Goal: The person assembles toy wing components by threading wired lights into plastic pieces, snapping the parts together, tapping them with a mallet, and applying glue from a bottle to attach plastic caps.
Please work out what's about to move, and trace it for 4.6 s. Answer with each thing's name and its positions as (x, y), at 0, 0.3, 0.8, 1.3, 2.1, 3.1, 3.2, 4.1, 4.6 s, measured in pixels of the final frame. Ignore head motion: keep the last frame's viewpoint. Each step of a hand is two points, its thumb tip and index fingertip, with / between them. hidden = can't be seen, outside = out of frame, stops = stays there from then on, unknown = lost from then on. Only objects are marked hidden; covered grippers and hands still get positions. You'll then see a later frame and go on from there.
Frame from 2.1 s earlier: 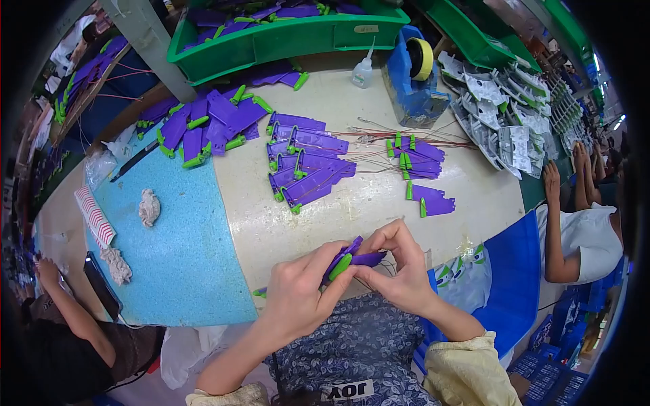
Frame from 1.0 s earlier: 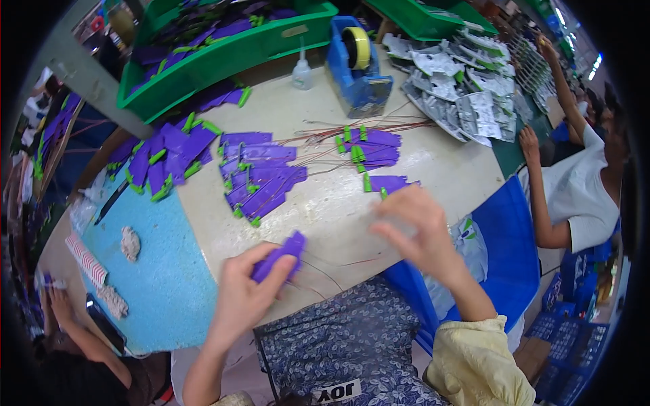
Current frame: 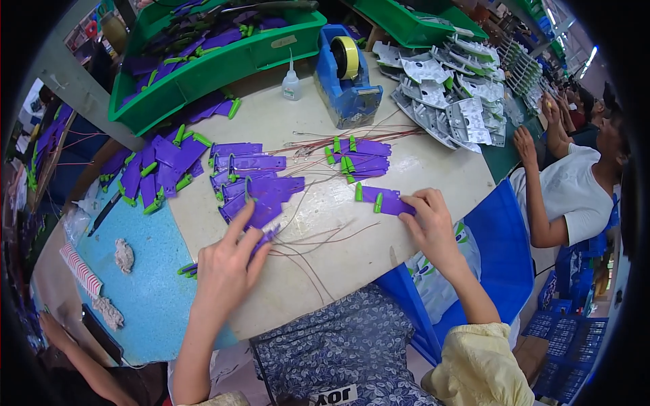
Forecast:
purple wing cover with green tip: (396, 206) (332, 223) (289, 241) (303, 270) (288, 279) hidden hidden hidden hidden
purple wing cover with green tip: (375, 194) (375, 194) (375, 194) (375, 194) (375, 194) (375, 194) (381, 192) (277, 263) (279, 276)
wired purple wing half: (264, 211) (285, 230) (286, 247) (286, 265) hidden hidden hidden hidden hidden
wired purple wing half: hidden (277, 204) (277, 204) (277, 204) (277, 204) (277, 204) (277, 204) (280, 266) (274, 270)
left hand: (264, 248)/(253, 240) (282, 301)/(276, 287) (275, 291)/(277, 273) (295, 277)/(281, 255) (302, 274)/(307, 281) (278, 296)/(270, 287) (283, 293)/(276, 281) (255, 298)/(249, 284) (288, 282)/(271, 261)
right hand: (405, 218)/(409, 207) (348, 218)/(341, 209) (296, 249)/(289, 231) (298, 279)/(311, 257) (357, 234)/(357, 228) (367, 207)/(370, 182) (400, 206)/(400, 191) (288, 276)/(289, 254) (289, 280)/(300, 260)

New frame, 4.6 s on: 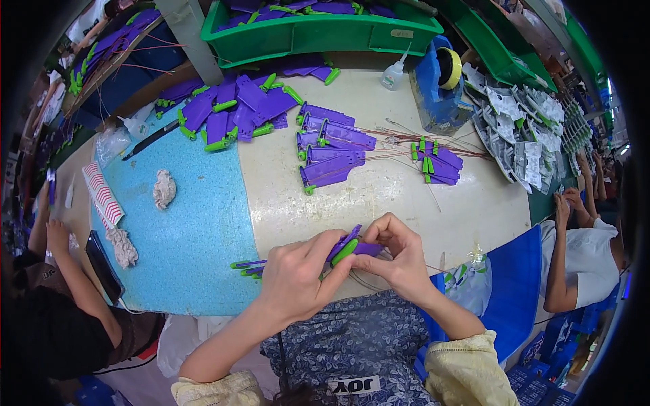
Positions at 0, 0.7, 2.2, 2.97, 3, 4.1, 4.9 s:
purple wing cover with green tip: (361, 250) (346, 254) hidden hidden hidden hidden hidden
purple wing cover with green tip: hidden (448, 177) (356, 242) (370, 257) (370, 257) (338, 259) hidden
purple wing cover with green tip: hidden hidden (441, 178) (441, 178) (441, 178) (441, 178) (409, 175)
wired purple wing half: (329, 173) (329, 173) hidden (351, 254) (351, 254) hidden hidden
left hand: (353, 260)/(342, 235) (347, 252)/(342, 261) (324, 295)/(329, 282) (361, 269)/(350, 244) (361, 268)/(349, 244) (350, 256)/(346, 263) (332, 277)/(331, 264)
right hand: (350, 258)/(366, 241) (385, 265)/(387, 265) (360, 239)/(356, 230) (357, 271)/(379, 247) (357, 272)/(380, 248) (386, 272)/(391, 271) (425, 190)/(427, 178)

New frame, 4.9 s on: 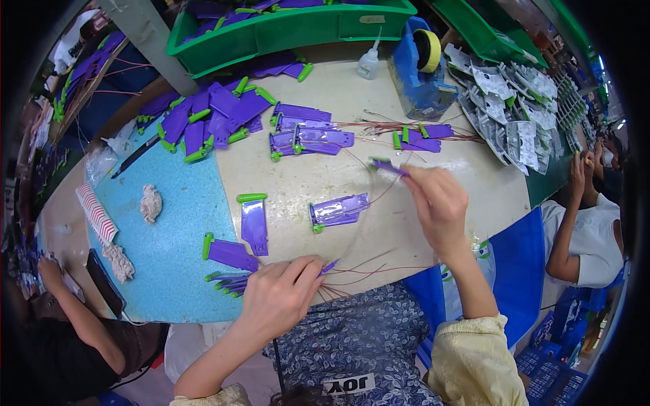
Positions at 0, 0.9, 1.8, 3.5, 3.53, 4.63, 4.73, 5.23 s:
purple wing cover with green tip: (391, 168) (330, 217) (356, 227) (304, 250) (305, 249) hidden hidden hidden
purple wing cover with green tip: (418, 144) (418, 144) (418, 144) (418, 144) (418, 144) (308, 202) (307, 204) (304, 239)
wired purple wing half: (339, 210) (327, 221) (345, 244) hidden hidden hidden hidden hidden
wired purple wing half: hidden (321, 153) (321, 153) (321, 153) (321, 153) hidden hidden (320, 233)
left hand: (319, 279)/(317, 266) (313, 268)/(309, 253) (325, 248)/(321, 222) (316, 240)/(317, 250) (314, 240)/(314, 249) (306, 269)/(311, 251) (306, 266)/(309, 251) (329, 251)/(315, 222)
right hand: (411, 182)/(411, 170) (332, 226)/(324, 205) (346, 231)/(357, 217) (344, 277)/(346, 267) (340, 262)/(343, 248) (333, 201)/(323, 188) (333, 216)/(321, 196) (330, 251)/(344, 232)

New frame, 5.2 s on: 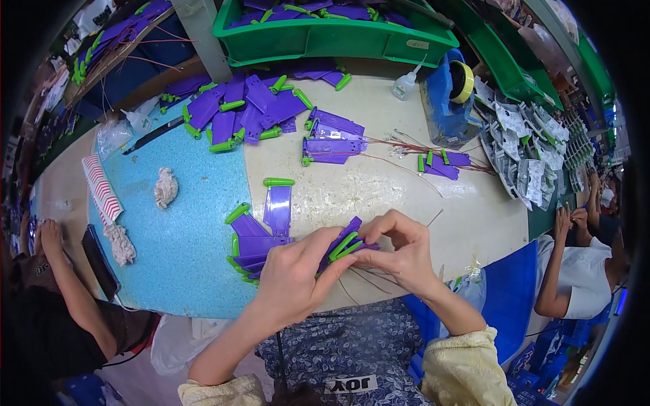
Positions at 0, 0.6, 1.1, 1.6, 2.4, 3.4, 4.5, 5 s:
purple wing cover with green tip: (360, 247) (352, 260) (349, 262) (352, 259) (293, 261) (351, 293) hidden hidden
purple wing cover with green tip: (442, 170) (442, 170) (442, 170) (442, 170) (442, 170) (440, 182) (363, 240) (360, 255)
wired purple wing half: hidden hidden hidden hidden (351, 241) (351, 241) (361, 245) (342, 251)
left hand: (353, 260)/(343, 230) (347, 267)/(339, 252) (352, 260)/(347, 263) (338, 260)/(326, 257) (307, 255)/(306, 237) (319, 297)/(322, 283) (330, 282)/(329, 269) (354, 264)/(344, 244)
right hand: (352, 260)/(367, 243) (354, 266)/(362, 242) (389, 260)/(390, 225) (345, 184)/(345, 149) (216, 205)/(186, 188) (429, 188)/(437, 173) (357, 256)/(363, 236) (349, 267)/(363, 249)

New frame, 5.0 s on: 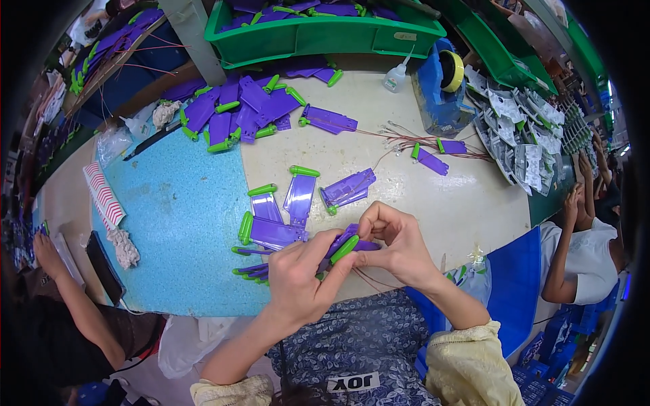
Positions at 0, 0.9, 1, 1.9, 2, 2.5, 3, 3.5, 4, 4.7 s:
purple wing cover with green tip: (359, 246) (330, 252) (331, 253) hidden hidden hidden hidden hidden hidden hidden
purple wing cover with green tip: (431, 160) (431, 160) (431, 160) (355, 202) (348, 203) (347, 229) (333, 241) (333, 240) (351, 248) (325, 177)
wired purple wing half: (347, 190) (347, 190) (347, 190) (347, 190) (341, 197) (310, 233) hidden hidden hidden hidden
left hand: (353, 255)/(342, 236) (334, 245)/(333, 255) (338, 254)/(335, 259) (330, 272)/(324, 259) (328, 265)/(321, 254) (317, 246)/(310, 224) (323, 250)/(315, 226) (334, 240)/(336, 247) (348, 248)/(336, 252) (327, 186)/(319, 175)
right hand: (348, 258)/(362, 240) (351, 283)/(352, 280) (358, 252)/(360, 238) (362, 195)/(355, 187) (352, 196)/(346, 189) (338, 241)/(348, 220) (351, 248)/(357, 231) (401, 208)/(409, 208) (347, 150)/(357, 120) (443, 158)/(444, 148)

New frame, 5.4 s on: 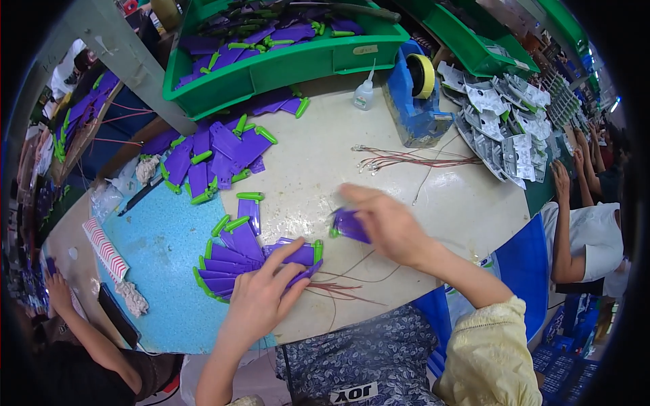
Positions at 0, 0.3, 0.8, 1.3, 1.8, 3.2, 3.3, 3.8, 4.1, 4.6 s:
purple wing cover with green tip: (303, 274) (314, 267) (334, 255) (353, 242) (353, 242) (353, 242) (353, 242) hidden hidden hidden
purple wing cover with green tip: (350, 221) (366, 235) (377, 243) (393, 251) (371, 293) (378, 239) (373, 239) hidden hidden hidden
left hand: (306, 284)/(298, 273) (329, 301)/(324, 293) (352, 274)/(345, 259) (377, 263)/(376, 247) (383, 284)/(387, 285) (303, 296)/(272, 262) (293, 293)/(259, 256) (303, 313)/(287, 287) (303, 308)/(286, 287) (348, 283)/(314, 252)
right hand: (356, 213)/(354, 198) (372, 247)/(372, 237) (374, 244)/(378, 229) (407, 253)/(412, 237) (430, 275)/(432, 270) (391, 240)/(388, 219) (382, 235)/(376, 210) (328, 296)/(288, 273) (329, 296)/(295, 281) (328, 289)/(307, 248)

